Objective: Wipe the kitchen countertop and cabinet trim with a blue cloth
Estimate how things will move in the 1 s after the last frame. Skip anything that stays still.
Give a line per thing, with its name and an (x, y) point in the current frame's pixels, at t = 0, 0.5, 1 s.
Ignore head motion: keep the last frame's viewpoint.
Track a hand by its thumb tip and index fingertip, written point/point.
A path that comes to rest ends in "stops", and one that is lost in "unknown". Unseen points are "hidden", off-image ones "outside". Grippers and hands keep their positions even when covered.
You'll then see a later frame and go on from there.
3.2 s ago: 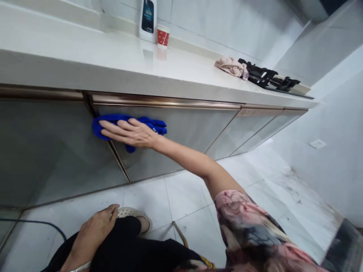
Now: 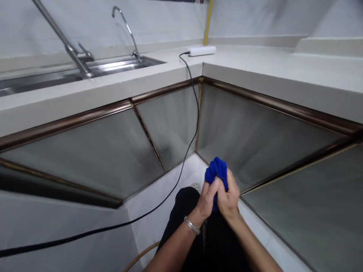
blue cloth: (217, 175) (233, 181) (227, 174)
right hand: (221, 178)/(221, 165) (229, 174)/(230, 169) (225, 168)/(232, 165)

